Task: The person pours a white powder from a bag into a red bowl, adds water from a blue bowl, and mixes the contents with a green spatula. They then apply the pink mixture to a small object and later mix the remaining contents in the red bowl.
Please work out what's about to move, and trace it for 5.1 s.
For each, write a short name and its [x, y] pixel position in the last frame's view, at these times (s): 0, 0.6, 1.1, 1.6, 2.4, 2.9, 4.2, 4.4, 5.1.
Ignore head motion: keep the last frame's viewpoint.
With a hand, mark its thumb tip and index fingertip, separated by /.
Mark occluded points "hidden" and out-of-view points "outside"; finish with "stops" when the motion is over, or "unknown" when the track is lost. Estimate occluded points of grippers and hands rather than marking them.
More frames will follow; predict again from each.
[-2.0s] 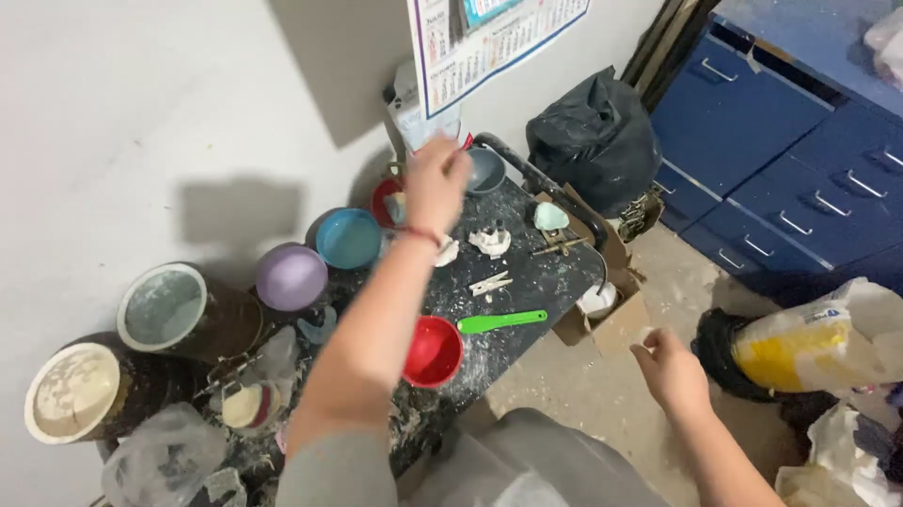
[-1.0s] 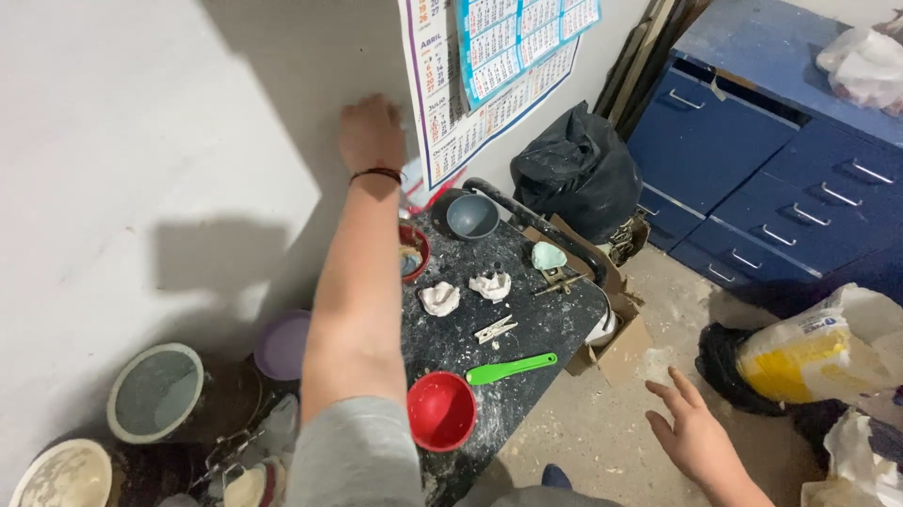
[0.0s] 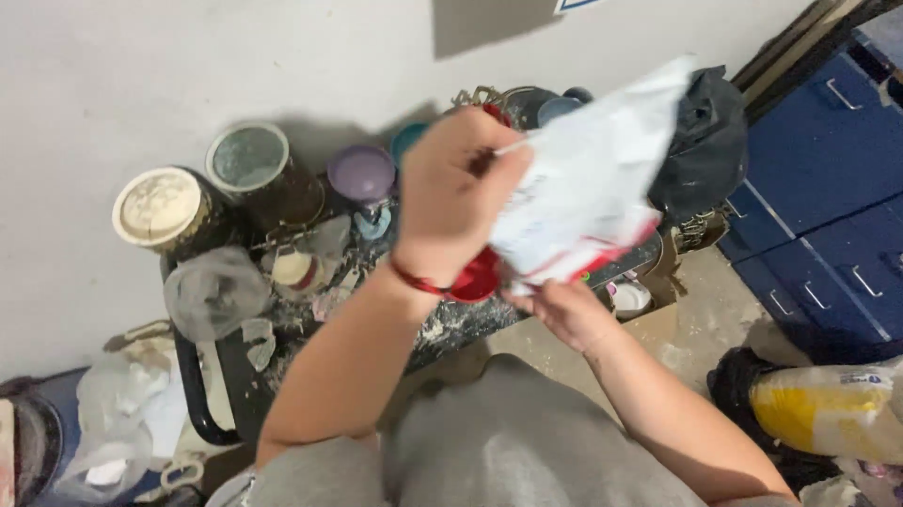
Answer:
white and red powder bag: [586, 183] [548, 220] [534, 228] [524, 228] [525, 221] stops
left hand: [522, 145]/[518, 160] [472, 241]/[463, 234] [457, 258]/[448, 257] [460, 261]/[441, 260] [459, 256]/[440, 256] stops
right hand: [544, 287]/[512, 253] [573, 258]/[591, 232] [565, 258]/[584, 223] [570, 255]/[588, 216] [570, 249]/[587, 209] stops

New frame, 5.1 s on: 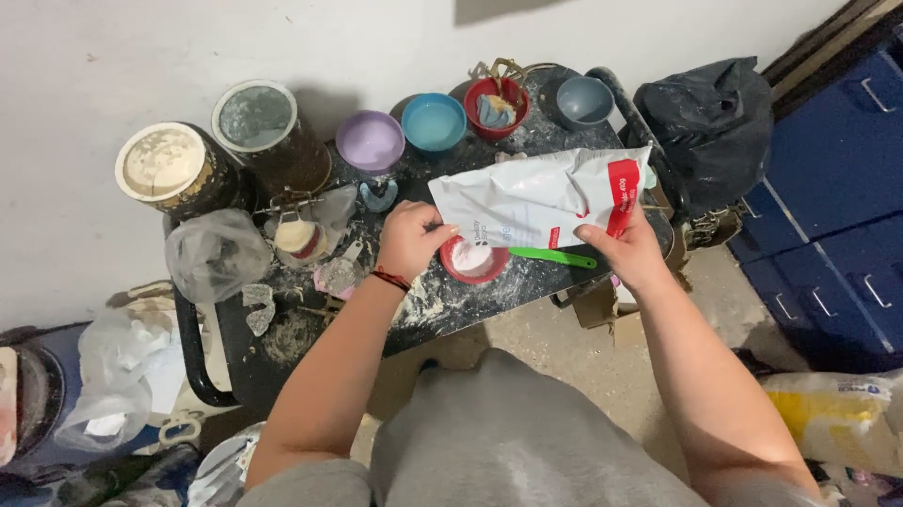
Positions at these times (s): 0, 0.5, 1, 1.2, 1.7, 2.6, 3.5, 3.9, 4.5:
white and red powder bag: [538, 197] [536, 195] [550, 196] [581, 206] [682, 133] [537, 83] [552, 24] stops
red mixing bowl: [474, 256] [474, 256] [474, 256] [474, 256] [474, 256] [474, 256] [467, 261] [398, 271] [370, 286]
left hand: [458, 229]/[438, 228] [457, 226]/[436, 227] [471, 214]/[458, 209] [526, 190]/[518, 181] [685, 68]/[680, 59] outside [441, 262]/[444, 253] [376, 283]/[378, 265] [343, 300]/[350, 280]
right hand: [579, 230]/[601, 192] [577, 228]/[599, 192] [571, 243]/[587, 222] [579, 254]/[578, 256] [630, 290]/[611, 281] [693, 316]/[682, 311] [499, 251]/[497, 274] [462, 180]/[472, 163] [434, 157]/[447, 149]

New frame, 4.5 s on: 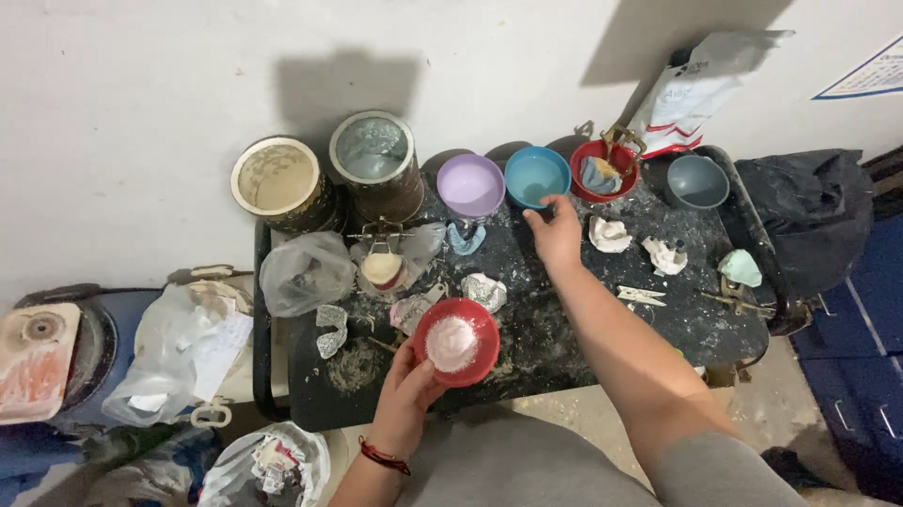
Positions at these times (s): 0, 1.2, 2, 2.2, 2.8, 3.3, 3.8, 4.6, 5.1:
red mixing bowl: [456, 342] [549, 312] [552, 317] [551, 317] [548, 317] [508, 342] [491, 354] [570, 328] [593, 330]
blue water bowl: [538, 176] [636, 297] [638, 306] [636, 307] [628, 299] [550, 206] [537, 182] stops
green spatula: [632, 333] [632, 333] [632, 333] [632, 333] [632, 333] [632, 333] [626, 331] [615, 327] [602, 323]
left hand: [430, 356]/[431, 327] [532, 320]/[526, 299] [530, 328]/[529, 304] [529, 327]/[528, 305] [524, 326]/[526, 304] [494, 343]/[485, 314] [468, 362]/[471, 322] [544, 301]/[576, 288] [564, 298]/[590, 296]
right hand: [527, 211]/[542, 205] [650, 346]/[666, 332] [651, 359]/[674, 347] [651, 359]/[674, 350] [644, 353]/[664, 340] [549, 242]/[567, 237] [536, 229]/[550, 196] [662, 334]/[649, 321] [649, 325]/[647, 331]

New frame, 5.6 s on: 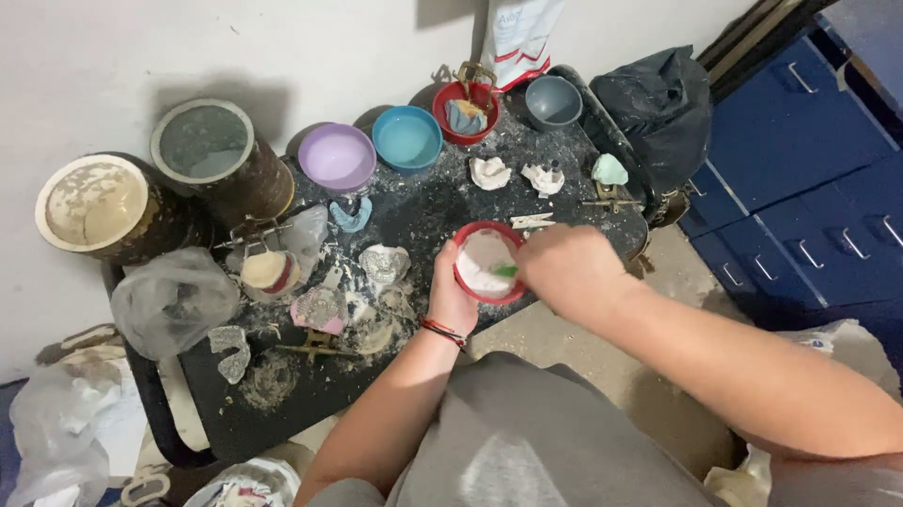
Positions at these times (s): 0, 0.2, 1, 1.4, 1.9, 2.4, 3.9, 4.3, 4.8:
red mixing bowl: [490, 262] [499, 267] [490, 268] [487, 268] [474, 262] [424, 274] [476, 275] stops
blue water bowl: [406, 138] [406, 138] [406, 138] [406, 138] [406, 138] [406, 138] [539, 231] [536, 231] [514, 199]
green spatula: [506, 270] [502, 251] [511, 264] [508, 268] [508, 267] [473, 271] [531, 289] [530, 288] [520, 290]
left hand: [450, 242]/[479, 234] [460, 241]/[488, 235] [449, 241]/[478, 238] [450, 237]/[478, 235] [434, 241]/[459, 238] [375, 266]/[407, 251] [441, 252]/[460, 233] [441, 256]/[458, 235] [430, 258]/[448, 241]
right hand: [544, 260]/[543, 269] [538, 239]/[538, 248] [543, 254]/[545, 262] [542, 262]/[545, 273] [516, 268]/[540, 277] [422, 187]/[428, 152] [560, 279]/[579, 259] [559, 280]/[577, 261] [541, 246]/[554, 227]

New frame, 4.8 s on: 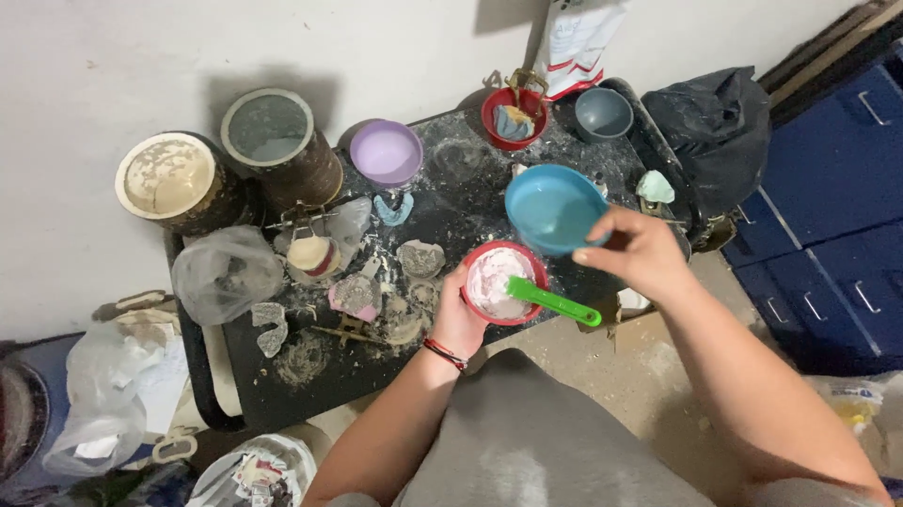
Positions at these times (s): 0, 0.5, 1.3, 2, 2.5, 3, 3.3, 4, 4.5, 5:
red mixing bowl: [504, 283] [457, 300] [496, 267] [545, 268] [542, 261] [542, 261] [521, 254] [548, 264] [550, 269] [555, 266]
blue water bowl: [556, 210] [458, 146] [456, 137] stops
green spatula: [553, 301] [507, 311] [517, 284] [563, 253] [557, 242] [555, 245] [556, 273] [554, 238] [551, 236] [574, 237]
left hand: [465, 260]/[485, 245] [416, 280]/[438, 263] [462, 244]/[480, 226] [524, 244]/[536, 226] [523, 240]/[533, 220] [526, 238]/[536, 222] [501, 238]/[505, 212] [537, 236]/[539, 218] [541, 242]/[549, 223] [528, 242]/[532, 229]
right hand: [578, 259]/[593, 241] [459, 182]/[474, 176] [550, 291]/[551, 281] [587, 255]/[594, 266] [580, 239]/[590, 247] [579, 247]/[585, 249] [567, 279]/[581, 287] [569, 242]/[574, 236] [564, 242]/[562, 221] [602, 234]/[595, 221]

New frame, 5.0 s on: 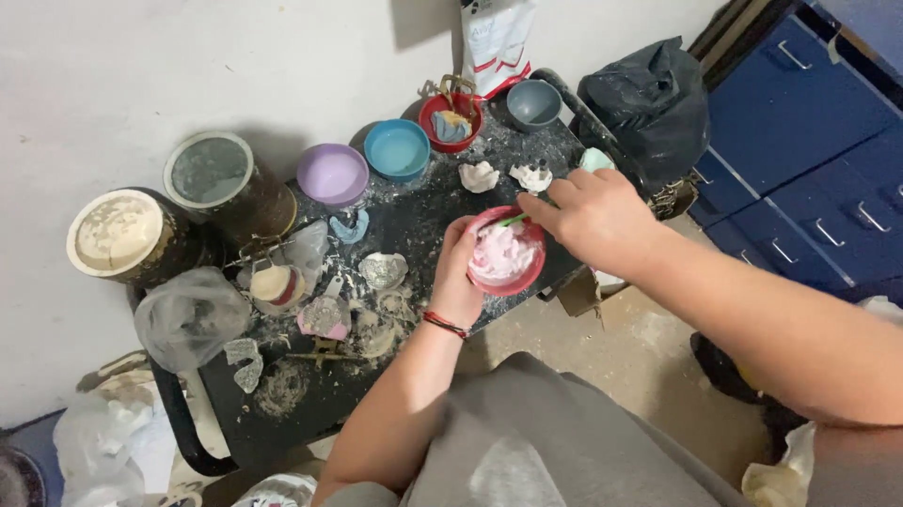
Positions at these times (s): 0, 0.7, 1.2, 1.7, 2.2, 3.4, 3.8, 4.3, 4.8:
red mixing bowl: [505, 251] [482, 245] [473, 247] [484, 241] [484, 249] [479, 226] [484, 229] [483, 227] [493, 226]
green spatula: [514, 220] [495, 233] [490, 254] [508, 215] [517, 216] [497, 241] [510, 220] [531, 201] [535, 204]
left hand: [474, 232]/[479, 221] [454, 230]/[458, 216] [455, 229]/[456, 207] [474, 236]/[465, 202] [487, 237]/[478, 209] [452, 211]/[447, 202] [468, 210]/[468, 183] [478, 232]/[467, 194] [490, 250]/[472, 182]
right hand: [538, 212]/[529, 201] [529, 231]/[510, 218] [525, 265]/[496, 248] [518, 222]/[513, 203] [533, 224]/[524, 210] [540, 271]/[512, 242] [546, 228]/[521, 214] [539, 211]/[535, 195] [552, 212]/[541, 191]

